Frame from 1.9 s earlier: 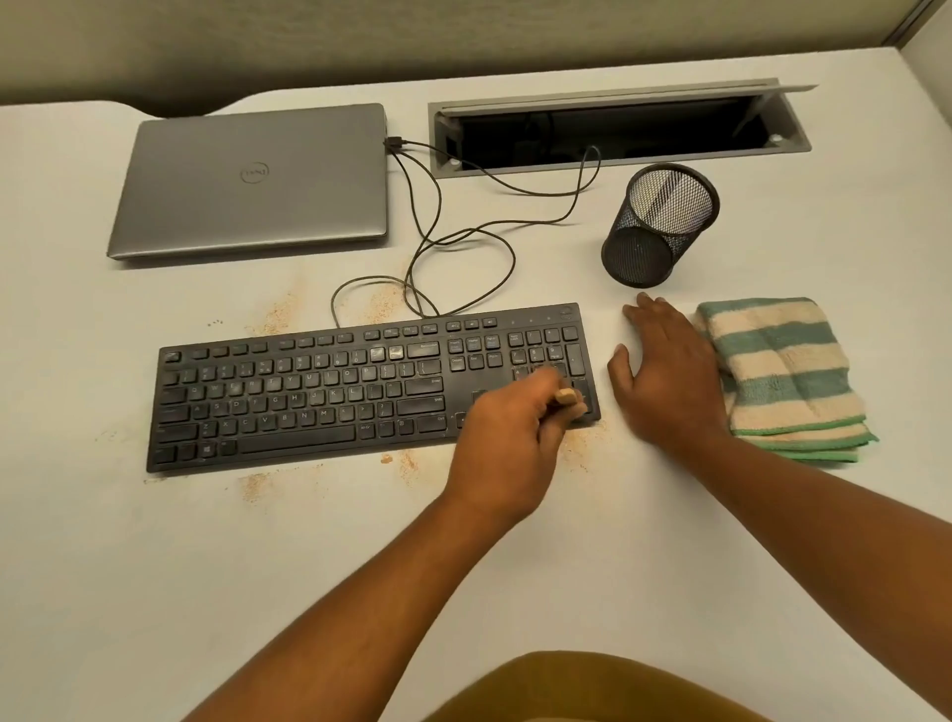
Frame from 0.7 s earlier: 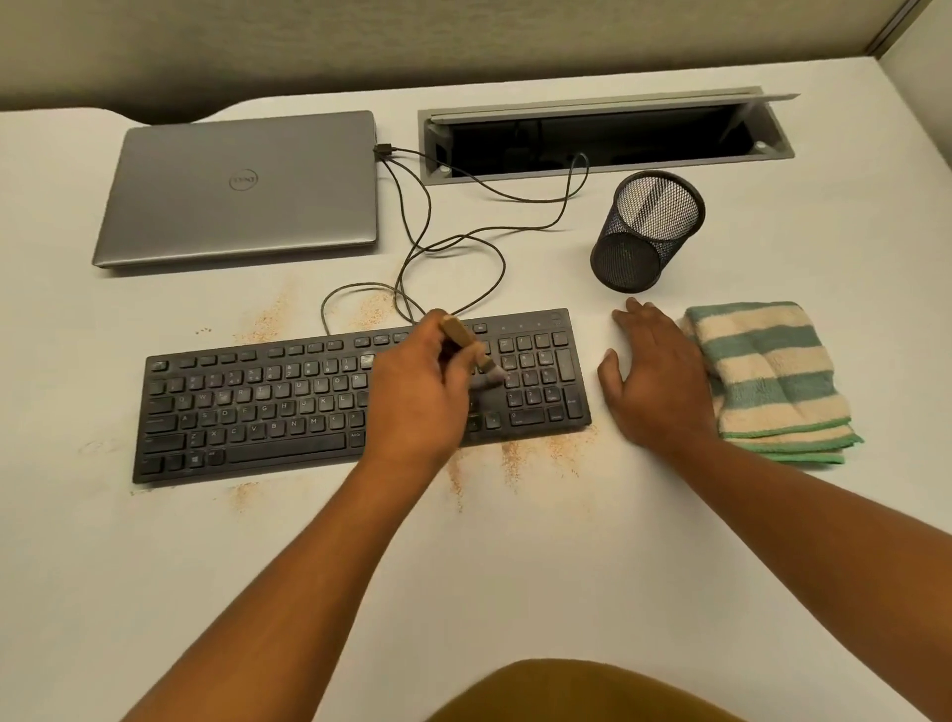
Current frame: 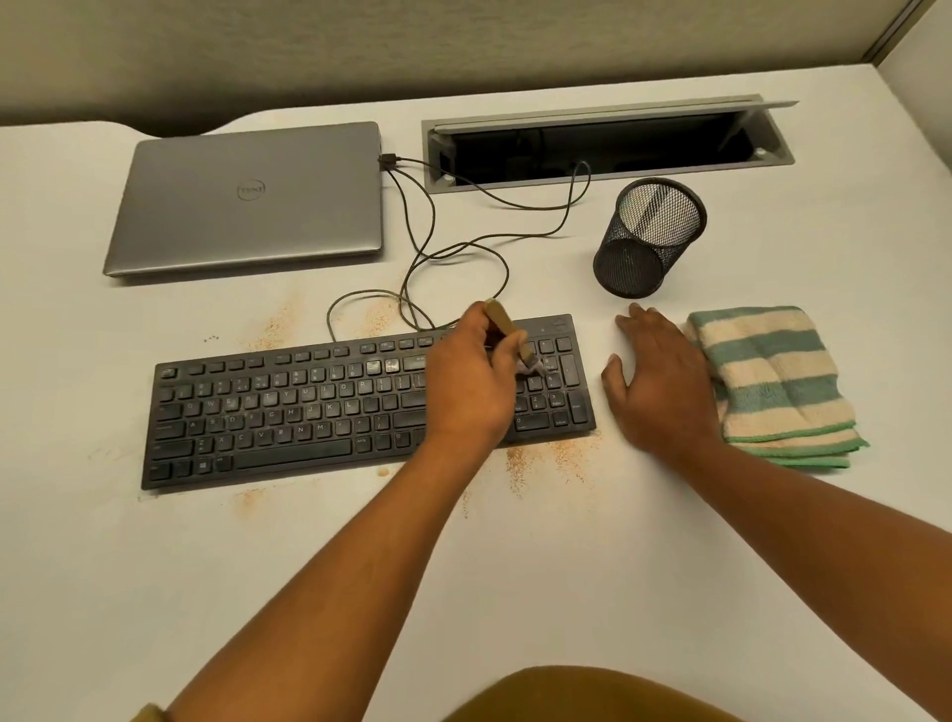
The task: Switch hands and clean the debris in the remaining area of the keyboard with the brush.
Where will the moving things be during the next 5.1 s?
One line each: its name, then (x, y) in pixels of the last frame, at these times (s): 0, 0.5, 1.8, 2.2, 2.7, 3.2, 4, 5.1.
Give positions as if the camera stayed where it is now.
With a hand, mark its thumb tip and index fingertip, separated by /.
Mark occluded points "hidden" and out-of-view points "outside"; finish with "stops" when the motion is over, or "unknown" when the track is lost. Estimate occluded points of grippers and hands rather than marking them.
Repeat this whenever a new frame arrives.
small wooden-handled brush: (513, 335) (542, 357) (487, 355) (561, 356) (461, 322) (530, 309) (560, 339) (541, 357)
left hand: (519, 328)/(517, 335) (548, 350)/(546, 358) (493, 342)/(492, 351) (567, 354)/(564, 362) (464, 308)/(463, 314) (529, 299)/(524, 308) (568, 333)/(564, 336) (547, 359)/(547, 359)

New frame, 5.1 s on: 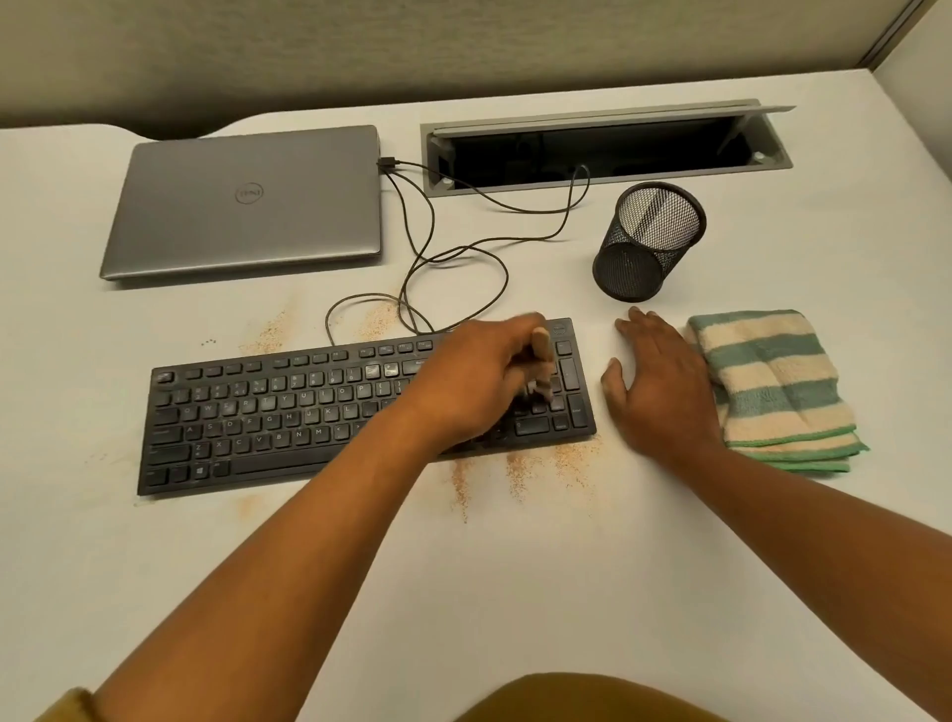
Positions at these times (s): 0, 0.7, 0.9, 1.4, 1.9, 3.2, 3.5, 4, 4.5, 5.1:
small wooden-handled brush: (541, 362) (550, 376) (532, 332) (531, 343) (550, 354) (505, 391) (463, 365) (476, 412) (453, 426) (430, 397)
left hand: (547, 364)/(548, 363) (547, 377)/(549, 376) (536, 337)/(540, 337) (537, 347)/(543, 349) (557, 357)/(555, 359) (506, 390)/(510, 391) (471, 368)/(476, 372) (475, 404)/(475, 405) (445, 418)/(448, 421) (428, 397)/(433, 401)

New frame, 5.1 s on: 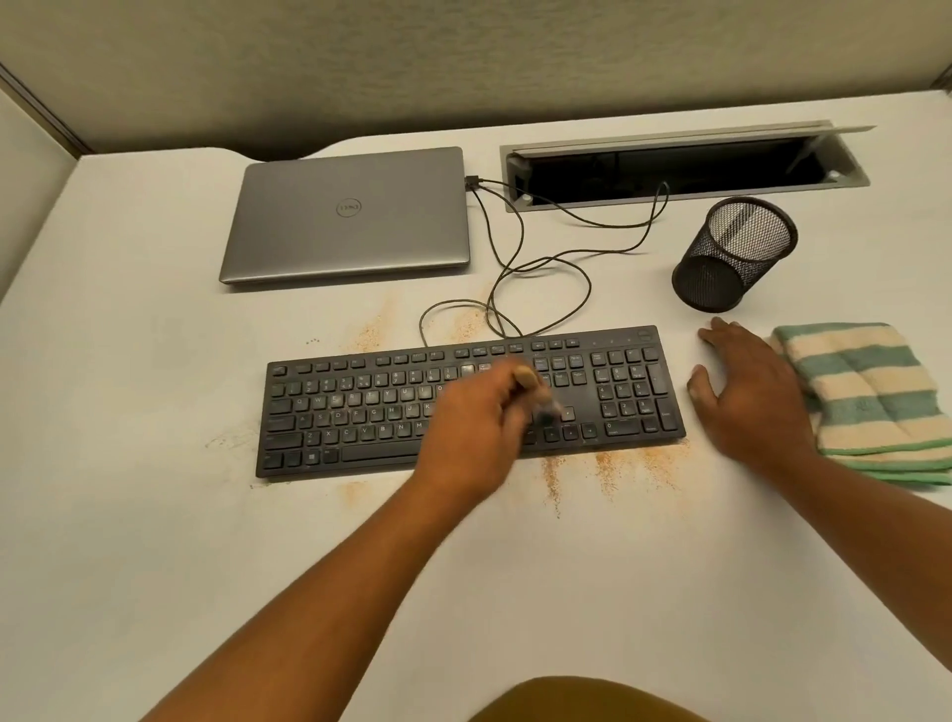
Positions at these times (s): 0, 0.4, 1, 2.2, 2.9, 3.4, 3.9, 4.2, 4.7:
small wooden-handled brush: (538, 392) (531, 325) (513, 313) (533, 406) (599, 394) (573, 390) (521, 348) (517, 352) (520, 358)
left hand: (537, 392)/(541, 395) (533, 326)/(533, 326) (524, 307)/(524, 306) (541, 408)/(535, 406) (314, 428)/(278, 389) stops
right hand: (698, 371)/(705, 334) (699, 370)/(706, 333) (697, 371)/(704, 332) (561, 437)/(547, 393) (593, 384)/(565, 415) (562, 381)/(541, 400) (537, 338)/(509, 357) (529, 338)/(505, 372) (516, 355)/(518, 386)

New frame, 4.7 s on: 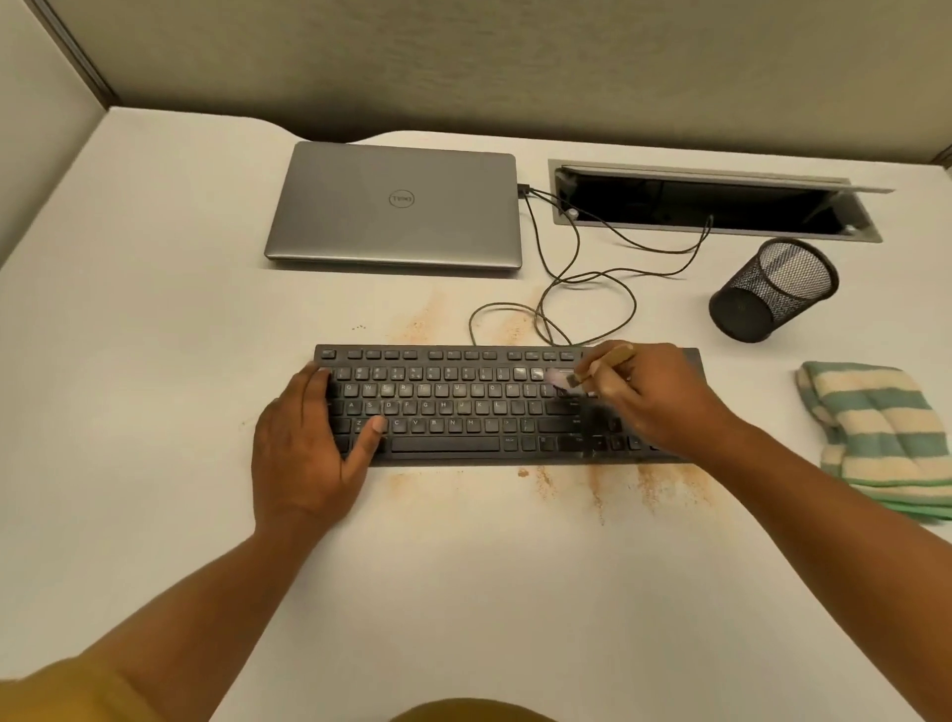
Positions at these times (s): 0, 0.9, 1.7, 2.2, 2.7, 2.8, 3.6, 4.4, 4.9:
small wooden-handled brush: (591, 366) (672, 421) (651, 432) (662, 424) (671, 418) (690, 411) (668, 407) (669, 412) (705, 425)
left hand: (373, 412)/(323, 371) (370, 412)/(323, 372) (372, 412)/(324, 372) (372, 413)/(324, 371) (373, 413)/(323, 372) (372, 412)/(324, 372) (374, 413)/(326, 372) (389, 422)/(328, 374) (417, 462)/(334, 371)
right hand: (590, 362)/(582, 393) (679, 417)/(644, 429) (673, 420)/(638, 433) (679, 410)/(644, 425) (692, 406)/(654, 420) (707, 401)/(666, 413) (680, 395)/(645, 412) (684, 399)/(647, 417) (719, 420)/(677, 424)

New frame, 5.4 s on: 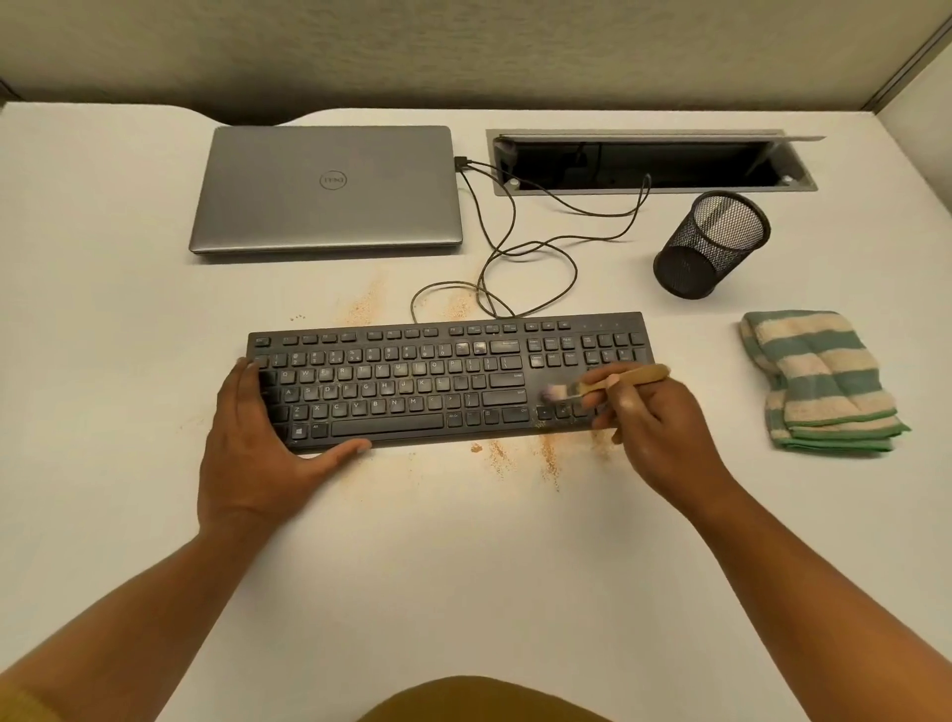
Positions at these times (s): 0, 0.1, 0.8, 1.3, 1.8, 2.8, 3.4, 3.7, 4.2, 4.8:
small wooden-handled brush: (607, 384) (617, 371) (600, 420) (613, 398) (579, 419) (527, 424) (512, 337) (543, 313) (475, 324) (440, 331)
left hand: (362, 438)/(254, 360) (362, 438)/(256, 360) (360, 436)/(257, 361) (361, 436)/(255, 360) (361, 437)/(256, 359) (361, 436)/(255, 358) (328, 430)/(252, 371) (318, 420)/(255, 371) stops
right hand: (618, 376)/(584, 384) (622, 368)/(590, 377) (608, 413)/(575, 428) (620, 394)/(587, 411) (587, 413)/(557, 432) (529, 420)/(498, 438) (514, 323)/(489, 342) (549, 296)/(522, 318) (482, 304)/(457, 328) (444, 315)/(426, 343)

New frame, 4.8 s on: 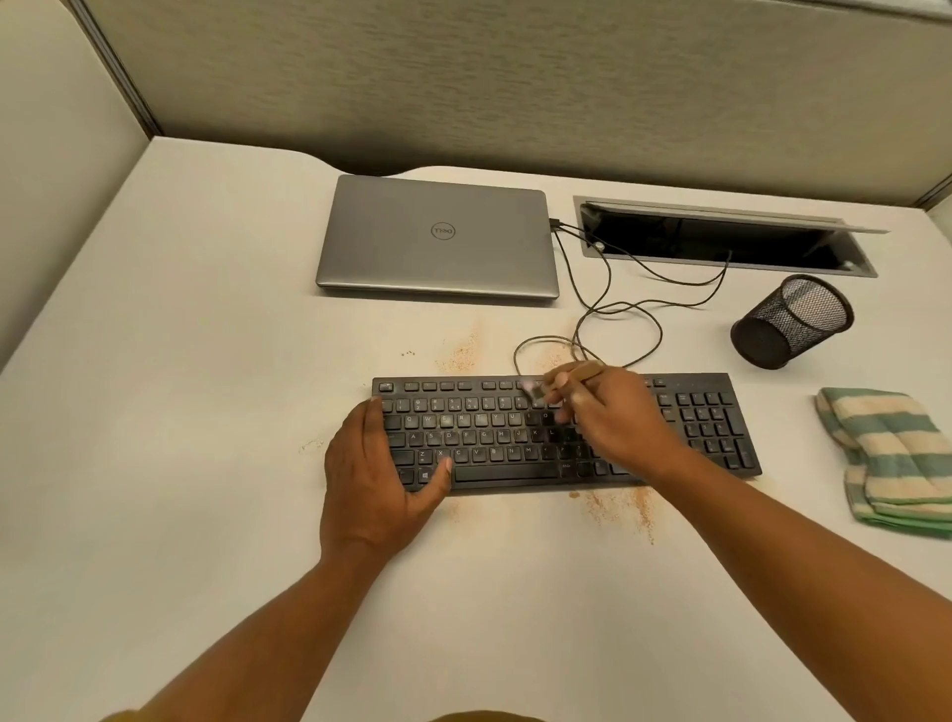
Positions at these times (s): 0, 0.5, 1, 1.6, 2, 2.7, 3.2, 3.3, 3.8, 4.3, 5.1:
small wooden-handled brush: (561, 383) (588, 389) (561, 405) (528, 411) (498, 398) (466, 410) (445, 432) (437, 408) (452, 435) (553, 453) (727, 498)
left hand: (443, 454)/(377, 403) (450, 457)/(377, 400) (451, 458)/(376, 401) (452, 458)/(375, 400) (452, 459)/(375, 400) (438, 449)/(377, 400) (434, 448)/(377, 400) (435, 450)/(379, 398) (429, 448)/(372, 390) (426, 449)/(378, 395) (423, 440)/(378, 402)
right hand: (566, 369)/(546, 392) (594, 377)/(568, 398) (575, 387)/(546, 407) (540, 392)/(510, 412) (508, 382)/(484, 407) (471, 389)/(453, 422) (433, 433)/(419, 470) (441, 392)/(423, 419) (453, 416)/(438, 451) (563, 441)/(536, 447) (733, 493)/(724, 494)

